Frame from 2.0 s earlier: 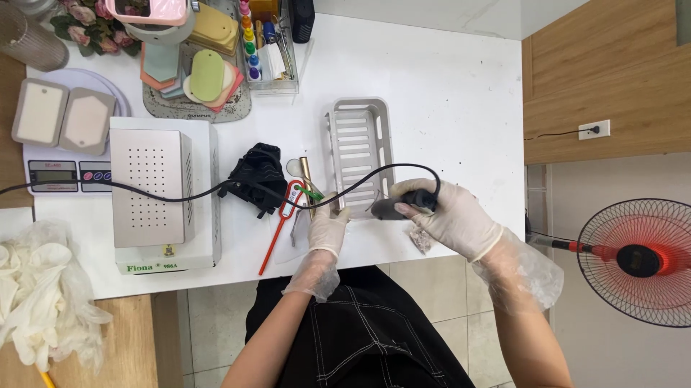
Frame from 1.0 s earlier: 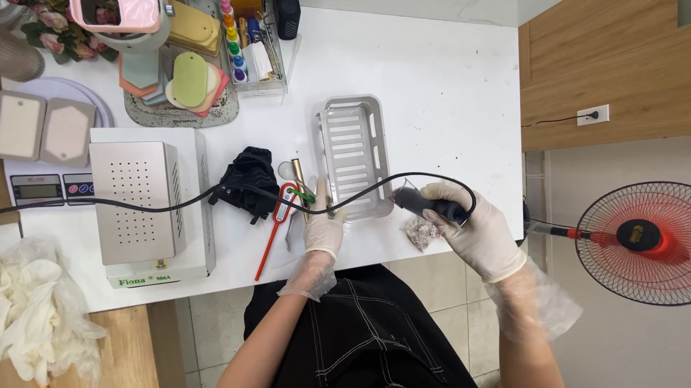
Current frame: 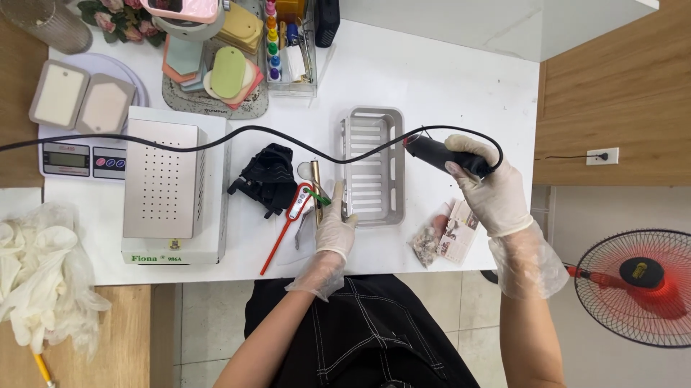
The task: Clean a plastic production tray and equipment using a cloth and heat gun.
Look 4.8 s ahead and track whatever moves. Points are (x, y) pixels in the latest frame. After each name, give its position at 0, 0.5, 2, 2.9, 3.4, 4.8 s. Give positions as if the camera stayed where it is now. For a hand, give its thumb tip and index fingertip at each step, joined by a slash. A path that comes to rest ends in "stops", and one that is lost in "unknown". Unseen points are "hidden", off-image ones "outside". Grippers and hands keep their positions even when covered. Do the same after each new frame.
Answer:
black heat gun with red nozzle: (443, 156) (447, 157) (410, 120) (390, 167) (382, 208) (320, 233)
grey slotted plastic tray: (373, 166) (370, 171) (376, 175) (377, 183) stops
left hand: (356, 219)/(339, 181) (356, 219)/(342, 184) (356, 220)/(341, 197) (326, 212)/(325, 207) (332, 219)/(338, 219) (342, 290)/(316, 243)
right hand: (446, 166)/(455, 144) (447, 165)/(454, 143) (414, 123)/(422, 103) (391, 174)/(389, 155) (388, 228)/(381, 204) (319, 228)/(277, 210)

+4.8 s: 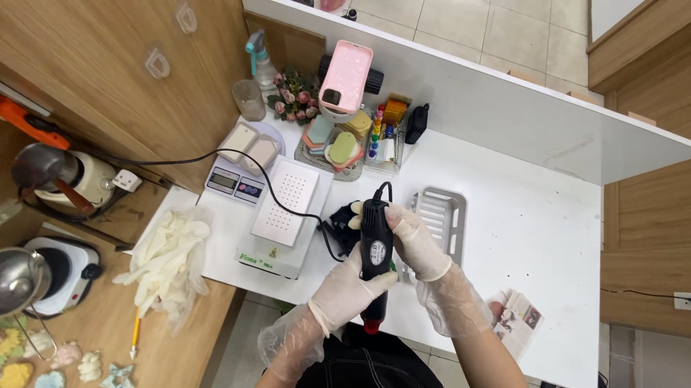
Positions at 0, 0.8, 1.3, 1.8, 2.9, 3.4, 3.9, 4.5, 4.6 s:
black heat gun with red nozzle: (376, 262) (280, 155) (287, 184) (289, 188) (305, 182) (290, 186) stops
small white wipe: hidden hidden hidden hidden hidden hidden (412, 153) (417, 192) (413, 200)
left hand: (392, 278)/(378, 247) (282, 173)/(248, 144) (294, 167)/(287, 168) (295, 166)/(292, 158) (298, 195)/(254, 164) unknown
right hand: (389, 212)/(360, 209) (368, 186)/(340, 175) (427, 224)/(402, 210) (457, 241)/(435, 227) (391, 166)/(378, 166) (413, 148)/(412, 148) (419, 154)/(416, 157) (428, 198)/(419, 179) (422, 211)/(413, 188)

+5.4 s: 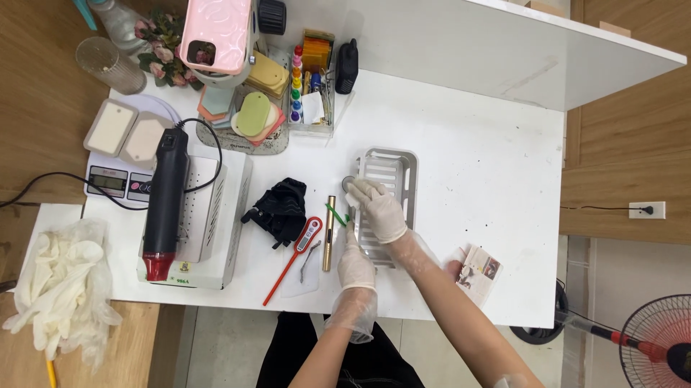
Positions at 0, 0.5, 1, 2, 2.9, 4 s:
grey slotted plastic tray: (385, 208) (382, 207) (384, 208) (381, 212) (389, 204) (399, 198)
small white wipe: (352, 197) (355, 175) (355, 176) (344, 212) (359, 267) (369, 265)
left hand: (357, 251)/(348, 224) (360, 261)/(348, 227) (360, 267)/(349, 228) (351, 255)/(339, 223) (356, 199)/(346, 162) (358, 203)/(344, 164)
right hand: (359, 201)/(347, 181) (365, 192)/(355, 167) (365, 188)/(356, 162) (357, 224)/(342, 200) (359, 270)/(355, 253) (377, 276)/(372, 251)

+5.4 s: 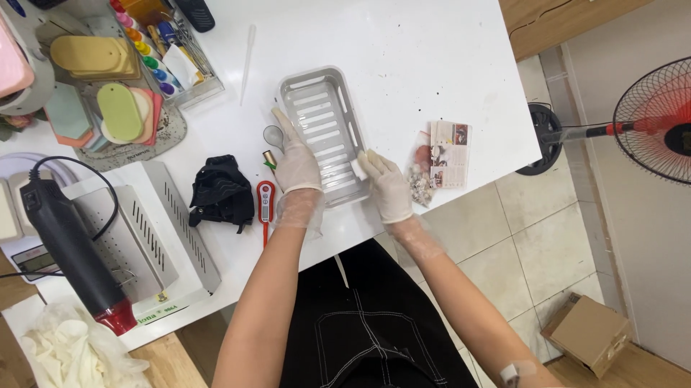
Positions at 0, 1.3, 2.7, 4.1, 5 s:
grey slotted plastic tray: (326, 138) (331, 139) (334, 139) (356, 133) (358, 141)
small white wipe: (360, 168) (346, 80) hidden (323, 94) (322, 102)
left hand: (301, 152)/(268, 112) (306, 150)/(279, 107) (311, 138)/(282, 115) (299, 104)/(298, 97) (297, 106)/(296, 101)
right hand: (369, 173)/(358, 153) (349, 80)/(350, 85) (332, 160)/(316, 138) (324, 127)/(313, 98) (327, 134)/(315, 106)

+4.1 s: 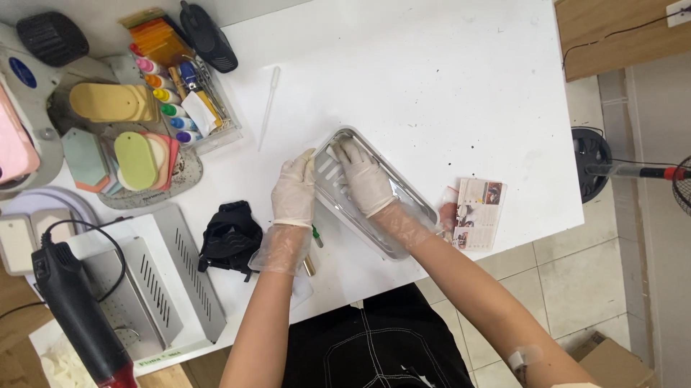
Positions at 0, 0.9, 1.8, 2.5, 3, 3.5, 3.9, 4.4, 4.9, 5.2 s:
grey slotted plastic tray: (373, 192) (374, 200) (369, 205) (368, 205) (369, 201) (360, 196) (370, 198) (373, 190) (375, 193) (374, 187)
small white wipe: (341, 147) (339, 154) (328, 187) (333, 199) (350, 188) (361, 179) hidden hidden hidden hidden
left hand: (315, 162)/(315, 151) (312, 166)/(312, 156) (311, 170)/(309, 163) (307, 171)/(307, 164) (309, 169)/(307, 163) (328, 156)/(332, 152) (331, 199)/(338, 178) stops
right hand: (340, 180)/(331, 151) (342, 188)/(332, 157) (344, 206)/(327, 182) (354, 218)/(333, 194) (358, 216)/(344, 189) (353, 202)/(359, 169) (370, 188)/(372, 156) (365, 175)/(371, 143) (360, 185)/(359, 152) (351, 195)/(352, 163)

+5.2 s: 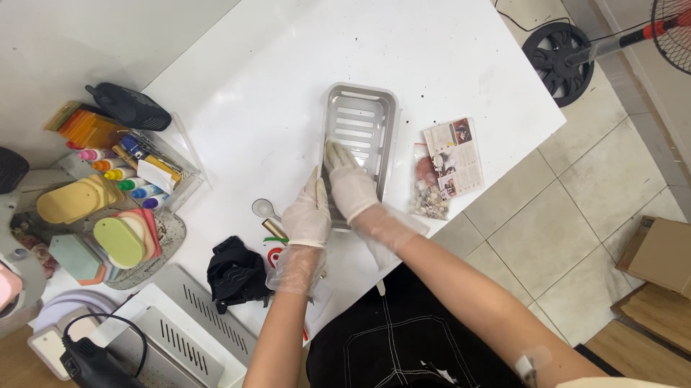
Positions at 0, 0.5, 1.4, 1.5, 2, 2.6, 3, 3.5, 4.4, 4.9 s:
grey slotted plastic tray: (357, 156) (356, 154) (356, 156) (355, 155) (362, 157) (362, 158) (350, 153) (345, 155) (333, 172) (342, 183)
left hand: (322, 183)/(318, 166) (322, 185)/(318, 170) (325, 186)/(319, 170) (324, 186)/(319, 169) (323, 185)/(321, 169) (324, 185)/(321, 170) (318, 183)/(315, 170) (322, 189)/(315, 178) (270, 142)/(264, 139) (279, 158)/(277, 157)
right hand: (340, 171)/(329, 141) (342, 144)/(329, 112) (338, 174)/(327, 149) (339, 164)/(327, 135) (341, 204)/(328, 181) (340, 210)/(328, 187) (335, 194)/(319, 168) (342, 212)/(324, 205) (343, 205)/(313, 189) (308, 190)/(286, 174)

